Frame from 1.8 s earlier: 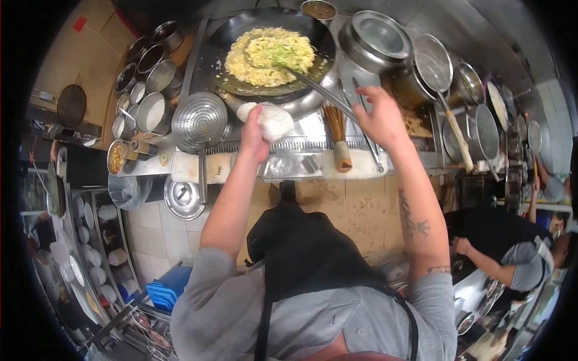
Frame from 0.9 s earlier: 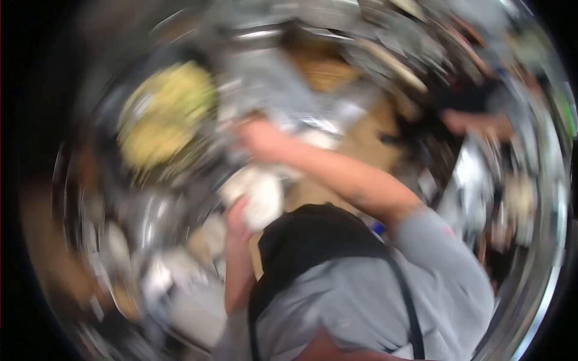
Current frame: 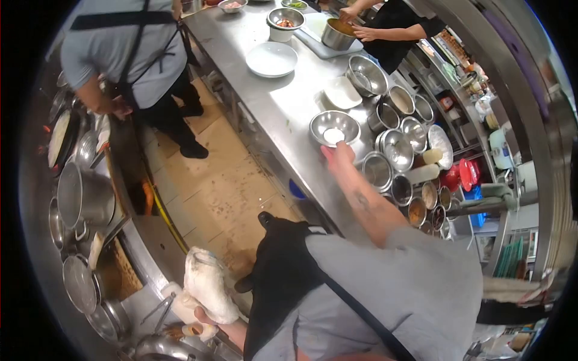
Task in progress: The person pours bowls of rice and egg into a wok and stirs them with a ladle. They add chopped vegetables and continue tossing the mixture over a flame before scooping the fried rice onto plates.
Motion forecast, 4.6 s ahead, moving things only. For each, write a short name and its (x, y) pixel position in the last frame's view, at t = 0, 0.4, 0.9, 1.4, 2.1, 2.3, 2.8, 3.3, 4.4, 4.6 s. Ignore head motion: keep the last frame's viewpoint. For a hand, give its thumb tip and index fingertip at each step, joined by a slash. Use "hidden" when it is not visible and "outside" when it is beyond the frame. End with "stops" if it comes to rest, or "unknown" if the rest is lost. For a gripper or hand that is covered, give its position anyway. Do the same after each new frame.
white folded towel: (208, 285) (230, 222) (222, 249) (225, 261) (225, 243) (223, 246) (224, 251) (223, 250) (225, 251) (222, 257)
empty steel bowl: (334, 129) (374, 67) hidden hidden (367, 75) stops
white square dish: (342, 93) (342, 93) (342, 93) (342, 93) (342, 93) (342, 93) (342, 93) (342, 93) (341, 96) (343, 125)
left hand: (191, 304)/(193, 271) (210, 238)/(221, 217) (217, 259)/(213, 237) (220, 276)/(216, 255) (215, 260)/(216, 237) (214, 264)/(213, 244) (213, 266)/(215, 249) (213, 265)/(214, 249) (215, 265)/(217, 250) (215, 274)/(214, 257)
right hand: (339, 139)/(337, 138) (384, 78)/(380, 78) (316, 60)/(313, 62) (365, 60)/(362, 60) (380, 70)/(377, 71) (381, 73)/(378, 74) (373, 84)/(371, 85) (372, 86)/(371, 87) (334, 112)/(335, 111) (337, 140)/(337, 140)

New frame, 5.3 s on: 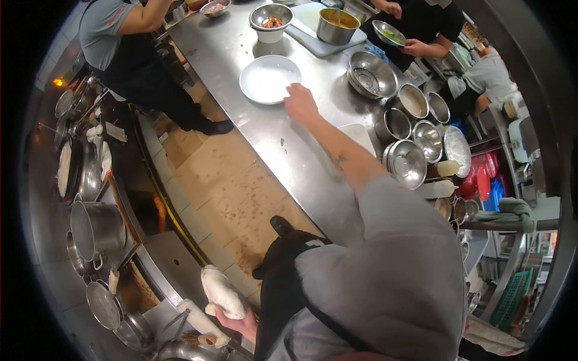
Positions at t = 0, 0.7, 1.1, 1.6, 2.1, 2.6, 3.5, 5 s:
white folded towel: (222, 292) (223, 317) outside outside outside outside outside outside
white round plate: (270, 79) (258, 89) hidden hidden hidden hidden hidden hidden
steel bowl for chopped greens: (388, 33) (328, 62) (121, 343) hidden hidden hidden hidden hidden
left hand: (214, 307)/(216, 292) (224, 332)/(221, 316) outside outside outside outside outside outside
right hand: (286, 98)/(290, 92) (325, 87)/(321, 79) (145, 335)/(130, 330) outside (247, 217)/(266, 203) (250, 220)/(256, 205) outside outside

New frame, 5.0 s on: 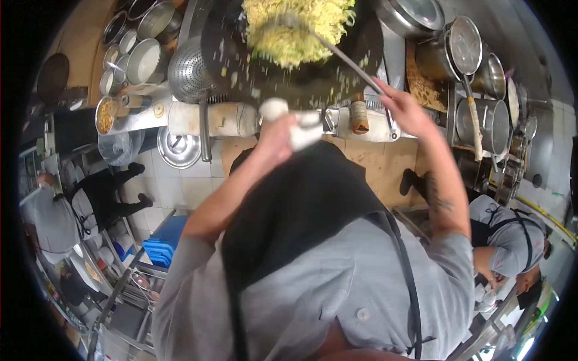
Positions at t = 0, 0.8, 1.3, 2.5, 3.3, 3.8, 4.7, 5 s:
black wok: (291, 43) (289, 36) (293, 23) (286, 27) (284, 26) (287, 26) (287, 18) (286, 29)
long steel ladle: (339, 54) (352, 54) (340, 49) (339, 48) (338, 46) (356, 54) (350, 39) (340, 53)
white folded towel: (296, 125) (292, 118) (295, 91) (294, 117) (291, 109) (296, 92) (295, 85) (292, 115)
left hand: (301, 102)/(303, 92) (297, 100)/(302, 96) (297, 91)/(303, 88) (299, 95)/(302, 87) (296, 92)/(300, 85) (297, 76)/(301, 74) (297, 69)/(302, 67) (298, 96)/(298, 88)
right hand: (384, 97)/(379, 81) (401, 94)/(394, 75) (384, 88)/(380, 75) (389, 76)/(380, 66) (399, 88)/(387, 64) (410, 87)/(395, 67) (399, 77)/(390, 55) (394, 94)/(383, 69)

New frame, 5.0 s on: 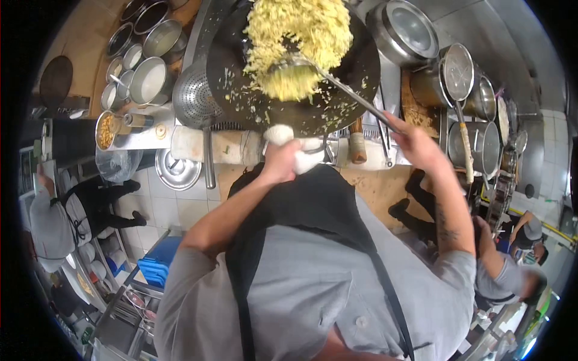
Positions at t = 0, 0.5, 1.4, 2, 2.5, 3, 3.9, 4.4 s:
black wok: (294, 63) (310, 55) (299, 45) (297, 47) (291, 23) (294, 40) (302, 28) (299, 23)
long steel ladle: (345, 90) (336, 76) (333, 70) (371, 72) outside (321, 19) (332, 5) (325, 8)
white folded towel: (298, 150) (304, 124) (291, 103) (292, 115) (294, 82) (294, 100) (289, 87) (291, 86)
left hand: (305, 132)/(304, 123) (306, 117)/(308, 112) (301, 103)/(307, 98) (306, 117)/(309, 110) (305, 78)/(310, 77) (304, 100)/(309, 100) (300, 82)/(308, 79) (301, 82)/(305, 80)
right hand: (393, 131)/(384, 107) (378, 113)/(367, 87) (371, 114)/(368, 95) (427, 90)/(392, 74) outside outside outside outside

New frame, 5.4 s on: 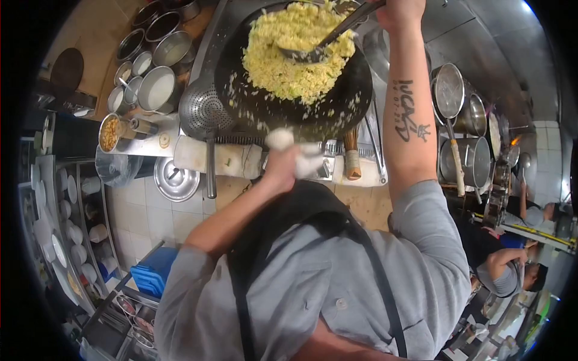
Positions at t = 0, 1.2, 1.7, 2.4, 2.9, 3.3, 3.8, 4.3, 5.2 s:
black wok: (294, 67) (299, 47) (321, 52) (327, 56) (289, 48) (281, 68) (290, 59) (304, 45) (302, 45)
long steel ladle: (339, 32) (343, 38) (355, 117) (509, 203) (323, 84) (330, 65) (341, 34) (355, 11) (335, 86)
white folded towel: (298, 153) (294, 102) (296, 108) (295, 108) (299, 89) (304, 99) (289, 109) (292, 103) (294, 103)
left hand: (302, 144)/(304, 138) (300, 100)/(303, 102) (301, 98)/(307, 102) (301, 97)/(304, 99) (309, 88)/(311, 87) (309, 98)/(313, 95) (300, 113)/(304, 116) (301, 94)/(302, 95) (302, 96)/(307, 97)
right hand: outside outside (357, 133)/(366, 103) (474, 290)/(499, 301) (323, 79)/(319, 70) outside outside/(354, 6) outside (342, 115)/(344, 105)

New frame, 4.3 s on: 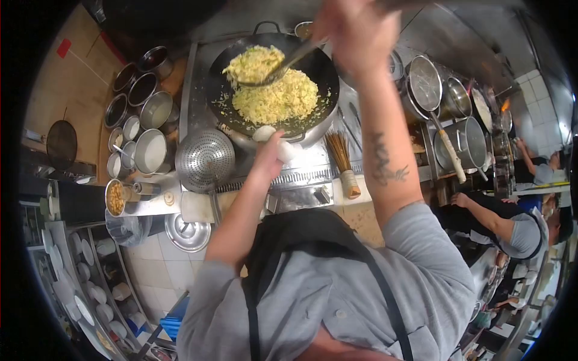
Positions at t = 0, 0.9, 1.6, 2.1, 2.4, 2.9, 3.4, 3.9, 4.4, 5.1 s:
black wok: (274, 85) (272, 86) (291, 122) (290, 118) (301, 117) (289, 96) (294, 91) (293, 92) (276, 82) (273, 93)
long steel ladle: (298, 54) (311, 117) (350, 134) (350, 130) (359, 145) (341, 133) (319, 123) (460, 206) (301, 107) (322, 111)
white folded towel: (276, 143) (278, 143) (294, 172) (286, 161) (292, 193) (289, 165) (284, 147) (271, 141) (279, 143) (283, 143)
left hand: (283, 133)/(284, 132) (284, 135)/(289, 133) (295, 165)/(295, 160) (289, 163)/(292, 158) (296, 185)/(302, 179) (289, 159)/(300, 155) (281, 134)/(291, 134) (286, 135)/(297, 133) (282, 133)/(289, 132) (286, 137)/(292, 138)
right hand: outside/(321, 21) (324, 144)/(325, 132) (405, 158)/(392, 142) (382, 146)/(371, 134) (385, 156)/(372, 146) (350, 173)/(346, 145) (332, 154)/(326, 130) (415, 225)/(472, 218) (320, 142)/(327, 120) (358, 142)/(355, 130)

